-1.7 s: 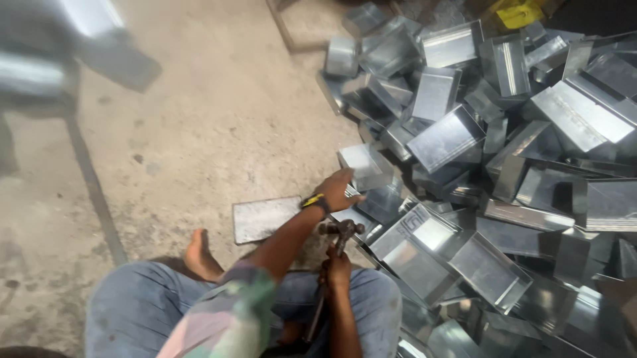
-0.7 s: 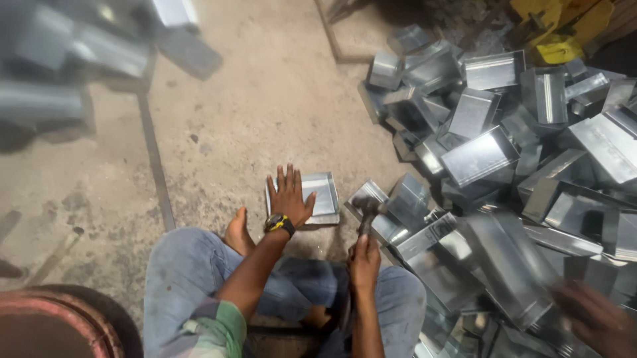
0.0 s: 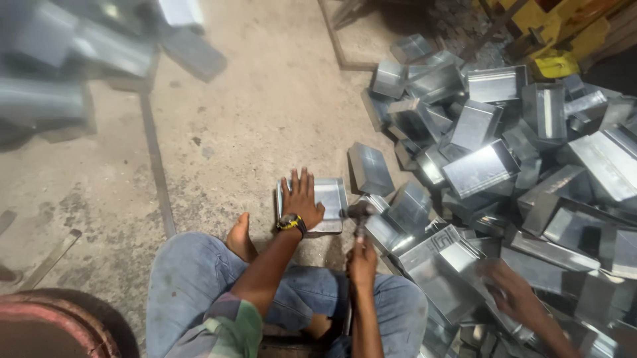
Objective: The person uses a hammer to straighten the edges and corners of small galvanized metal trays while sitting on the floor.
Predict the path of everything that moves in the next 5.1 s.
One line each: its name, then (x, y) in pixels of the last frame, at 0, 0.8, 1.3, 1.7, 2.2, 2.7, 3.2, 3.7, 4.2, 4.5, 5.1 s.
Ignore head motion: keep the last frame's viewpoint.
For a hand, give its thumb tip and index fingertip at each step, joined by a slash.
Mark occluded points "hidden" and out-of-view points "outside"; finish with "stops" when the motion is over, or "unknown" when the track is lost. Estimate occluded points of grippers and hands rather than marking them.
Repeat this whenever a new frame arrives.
ball-peen hammer: (360, 228) (373, 232) (366, 223) (383, 233) (397, 237) (364, 220) (377, 228) (393, 240) (314, 210) (324, 220) (394, 212)
small galvanized metal tray: (312, 202) (324, 214) (311, 195) (309, 220) (309, 206) (305, 203) (309, 207) (311, 216) (336, 209) (336, 209) (316, 206)
left hand: (320, 204)/(308, 171) (309, 215)/(308, 201) (324, 210)/(317, 170) (320, 234)/(316, 192) (309, 191)/(315, 186) (312, 205)/(315, 195) (313, 205)/(316, 197) (278, 212)/(268, 189) (297, 216)/(291, 195) (296, 207)/(292, 199) (321, 195)/(320, 193)
right hand: (358, 232)/(352, 232) (370, 234)/(363, 237) (366, 232)/(358, 232) (370, 241)/(367, 235) (388, 242)/(384, 236) (368, 225)/(373, 223) (369, 237)/(373, 224) (384, 254)/(382, 241) (314, 226)/(323, 201) (322, 238)/(332, 214) (385, 239)/(400, 216)

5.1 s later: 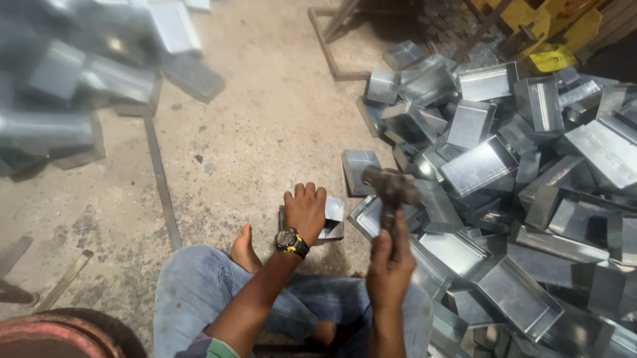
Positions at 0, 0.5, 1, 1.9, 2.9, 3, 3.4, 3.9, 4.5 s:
ball-peen hammer: (389, 211) (400, 225) (386, 222) (358, 231) (374, 236) (374, 237) (311, 223) (387, 228) (374, 215)
small galvanized metal tray: (317, 212) (334, 209) (306, 218) (306, 221) (322, 215) (321, 214) (322, 207) (306, 207) (307, 209)
left hand: (320, 201)/(320, 199) (304, 211)/(306, 199) (311, 214)/(311, 208) (310, 214)/(311, 206) (311, 212)/(317, 189) (295, 223)/(288, 196) (290, 220)/(281, 201) (297, 202)/(304, 192) (306, 204)/(311, 191)
right hand: (383, 237)/(395, 215) (394, 241)/(407, 222) (378, 234)/(377, 230) (352, 245)/(362, 226) (368, 249)/(380, 232) (367, 252)/(380, 234) (308, 239)/(316, 217) (377, 244)/(395, 223) (369, 234)/(381, 209)

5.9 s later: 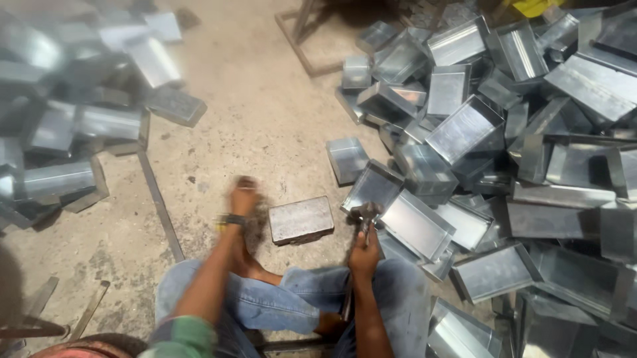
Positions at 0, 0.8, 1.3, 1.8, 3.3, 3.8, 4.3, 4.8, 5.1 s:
ball-peen hammer: (364, 229) (368, 225) (351, 226) (339, 216) (351, 218) (350, 220) (334, 217) (329, 206) (349, 208)
small galvanized metal tray: (348, 160) (311, 172) (284, 204) (290, 205) (310, 219) (285, 207) (287, 202) (296, 228) (295, 222)
left hand: (254, 180)/(251, 180) (322, 187)/(321, 180) (318, 218)/(307, 213) (293, 203)/(274, 178) (283, 206)/(275, 195) (298, 205)/(279, 177) (302, 203)/(284, 176) (309, 233)/(291, 201) (290, 204)/(288, 200)
right hand: (362, 232)/(371, 223) (363, 229)/(371, 219) (350, 233)/(360, 222) (333, 231)/(345, 212) (347, 229)/(355, 212) (344, 238)/(358, 218) (334, 234)/(341, 214) (327, 225)/(334, 206) (348, 225)/(356, 209)

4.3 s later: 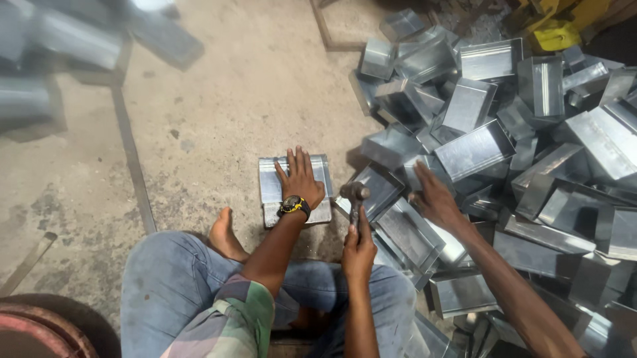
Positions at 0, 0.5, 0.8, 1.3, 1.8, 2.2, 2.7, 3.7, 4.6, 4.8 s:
ball-peen hammer: (355, 211) (356, 200) (369, 204) (393, 218) (367, 210) (378, 226) (311, 195) (300, 209) (380, 225) (428, 242)
small galvanized metal tray: (294, 179) (298, 209) (296, 203) (302, 190) (305, 192) (311, 194) (324, 191) (327, 191) (294, 203) (298, 206)
left hand: (318, 187)/(304, 154) (320, 219)/(308, 183) (303, 184)/(301, 179) (313, 199)/(311, 182) (306, 194)/(309, 180) (274, 202)/(268, 188) (284, 202)/(278, 189) (284, 201)/(277, 181) (326, 215)/(320, 189) (317, 210)/(309, 188)
right hand: (352, 228)/(362, 210) (351, 219)/(362, 201) (365, 221)/(375, 206) (386, 239)/(394, 217) (364, 230)/(373, 210) (369, 247)/(384, 221) (320, 219)/(324, 190) (305, 225)/(303, 201) (374, 245)/(393, 223) (412, 262)/(437, 238)

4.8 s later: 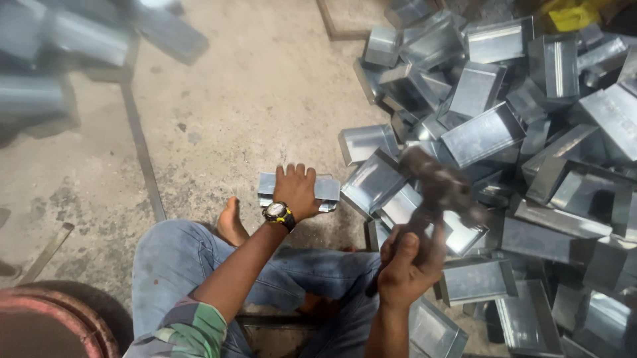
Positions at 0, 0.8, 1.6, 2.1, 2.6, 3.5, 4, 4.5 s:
ball-peen hammer: (425, 217) (393, 184) (368, 185) (373, 202) (380, 202) (407, 217) (363, 184) (317, 203)
small galvanized metal tray: (300, 189) (323, 184) (298, 185) (302, 204) (293, 214) (309, 235) (308, 234) (318, 235)
left hand: (318, 193)/(310, 171) (307, 182)/(303, 175) (308, 177)/(308, 171) (300, 180)/(296, 177) (273, 183)/(274, 194) (291, 205)/(306, 212) (297, 204)/(307, 211) (300, 205)/(306, 211)
right hand: (409, 237)/(434, 213) (384, 213)/(404, 180) (364, 205)/(377, 180) (369, 218)/(380, 199) (376, 215)/(388, 197) (393, 239)/(412, 218) (365, 217)/(375, 191) (324, 225)/(324, 199)

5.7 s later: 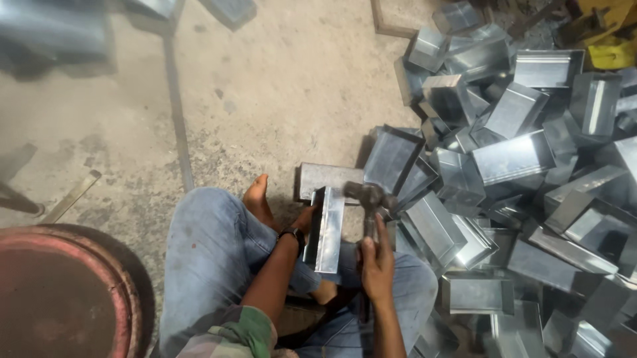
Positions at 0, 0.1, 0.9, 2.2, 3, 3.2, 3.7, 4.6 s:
ball-peen hammer: (369, 218) (347, 213) (417, 222) (359, 193) (370, 211) (388, 216) (401, 218) (402, 222)
small galvanized metal tray: (324, 229) (319, 239) (322, 182) (353, 177) (326, 171) (263, 45) hidden hidden
small galvanized metal tray: (391, 160) (391, 160) (391, 160) (391, 160) (391, 160) (391, 160) (391, 160) (435, 188)
left hand: (319, 203)/(329, 212) (319, 202)/(329, 211) (335, 184)/(327, 176) (312, 186)/(309, 176) (310, 184)/(309, 192) (257, 77)/(260, 70) (296, 126)/(288, 122) (318, 196)/(318, 193)
right hand: (360, 238)/(370, 214) (354, 234)/(361, 209) (408, 241)/(427, 218) (351, 219)/(365, 193) (361, 229)/(380, 208) (374, 233)/(396, 215) (387, 232)/(407, 219) (391, 231)/(410, 220)

